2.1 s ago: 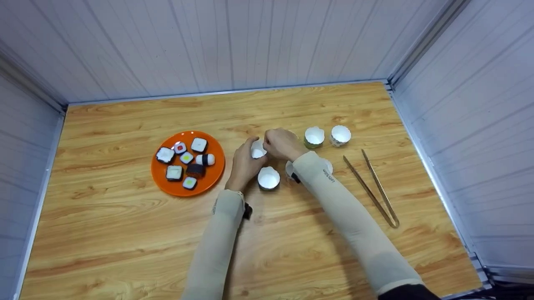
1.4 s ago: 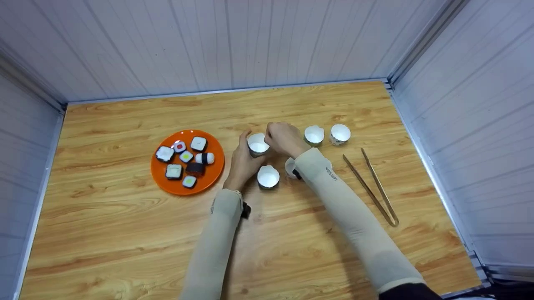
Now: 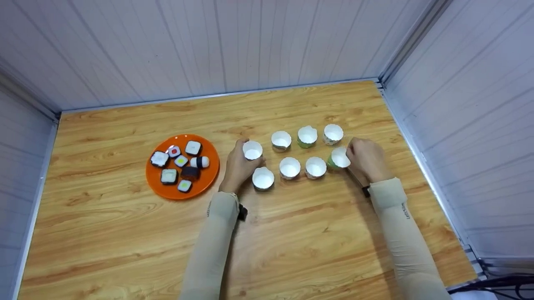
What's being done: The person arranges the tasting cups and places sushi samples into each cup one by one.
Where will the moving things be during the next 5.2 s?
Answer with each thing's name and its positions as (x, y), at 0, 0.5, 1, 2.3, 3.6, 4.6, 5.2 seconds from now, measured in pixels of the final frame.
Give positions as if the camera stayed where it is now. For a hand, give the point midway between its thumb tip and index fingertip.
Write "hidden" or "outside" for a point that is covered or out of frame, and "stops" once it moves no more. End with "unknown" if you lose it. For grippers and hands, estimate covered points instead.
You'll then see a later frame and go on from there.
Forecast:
metal tongs: (359, 176) (359, 176) (359, 176) (359, 176) (373, 185) (376, 169) (332, 160)
left hand: (253, 147) (252, 147) (244, 150) (176, 185) (159, 188) stops
right hand: (349, 148) (345, 153) (345, 152) (352, 165) (366, 189) (371, 173) (331, 160)

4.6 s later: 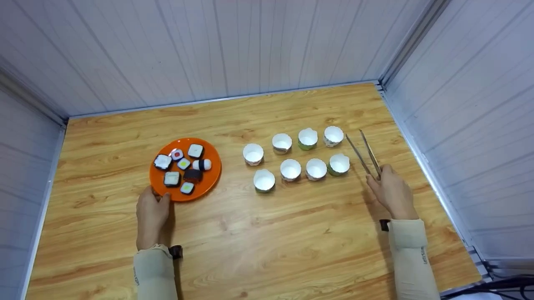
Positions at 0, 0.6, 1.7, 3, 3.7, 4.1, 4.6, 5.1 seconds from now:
metal tongs: (370, 167) (326, 155) (237, 166) (236, 163) (272, 152) (283, 157) stops
white nigiri sushi with black band: (202, 165) (202, 165) (202, 165) (204, 160) (240, 143) (251, 149) (252, 152) (251, 155)
right hand: (371, 174) (330, 161) (243, 167) (243, 166) (278, 156) (288, 160) stops

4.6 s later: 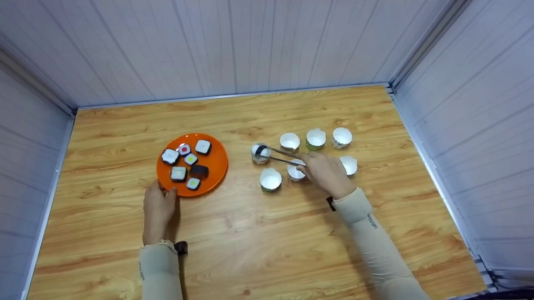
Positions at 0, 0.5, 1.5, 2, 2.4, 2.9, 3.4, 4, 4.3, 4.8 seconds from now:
metal tongs: (292, 159) (292, 157) (260, 167) (232, 182) (227, 187) (226, 189) (225, 189) (235, 182) (270, 167) (316, 155)
small sushi roll with green center: (193, 183) (193, 183) (193, 183) (193, 183) (193, 183) (193, 183) (192, 184) (199, 173) (236, 154) (287, 139)
right hand: (295, 162) (295, 161) (264, 169) (238, 182) (236, 189) (234, 192) (232, 193) (240, 183) (274, 170) (318, 161)

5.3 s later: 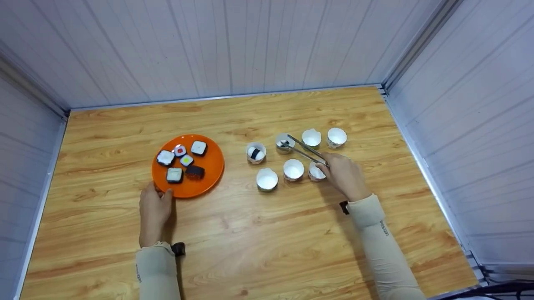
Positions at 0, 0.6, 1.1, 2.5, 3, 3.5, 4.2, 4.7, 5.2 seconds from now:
metal tongs: (312, 154) (293, 156) (236, 173) (232, 175) (279, 157) (332, 153) (337, 157) (338, 156) (318, 152)
dark seaweed sushi with red topping: (194, 172) (194, 172) (194, 172) (197, 168) (246, 142) (304, 133) (312, 138) stops
right hand: (316, 160) (296, 161) (243, 174) (238, 177) (285, 160) (337, 162) (343, 166) (342, 165) (320, 159)

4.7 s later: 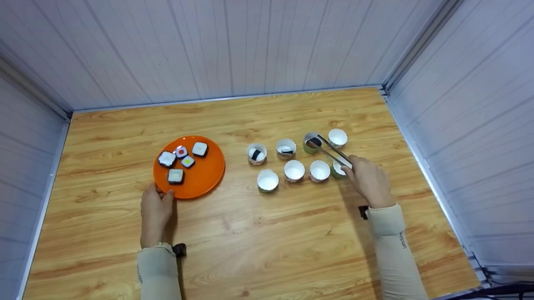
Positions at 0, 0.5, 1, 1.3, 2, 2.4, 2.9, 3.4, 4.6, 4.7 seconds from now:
metal tongs: (339, 157) (319, 153) (256, 154) (235, 152) (225, 155) (230, 151) (282, 143) (349, 147) (357, 154) (356, 154)
square white sushi with pale pink center: (200, 149) (200, 149) (200, 149) (200, 149) (200, 149) (203, 143) (256, 128) (327, 125) (335, 138) (335, 138)
right hand: (343, 166) (321, 160) (260, 155) (240, 155) (230, 158) (236, 155) (287, 147) (349, 152) (360, 163) (360, 162)

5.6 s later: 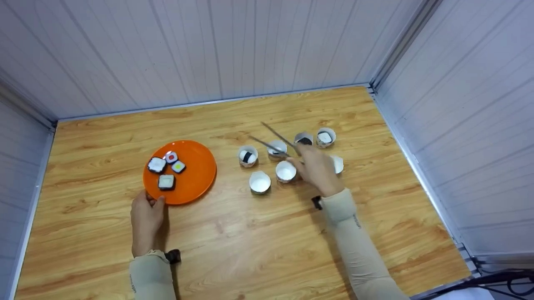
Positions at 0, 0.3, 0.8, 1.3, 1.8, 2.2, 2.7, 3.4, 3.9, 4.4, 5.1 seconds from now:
metal tongs: (285, 148) (235, 163) (203, 185) (200, 185) (212, 180) (253, 181) (296, 187) (297, 190) (290, 187) (232, 171) (207, 173)
square white sushi with pale green center: (166, 182) (166, 182) (166, 182) (166, 181) (177, 174) (219, 173) (261, 176) (261, 181) stops
right hand: (287, 152) (240, 167) (208, 187) (207, 188) (219, 182) (260, 182) (299, 188) (301, 193) (293, 187) (236, 173) (212, 177)

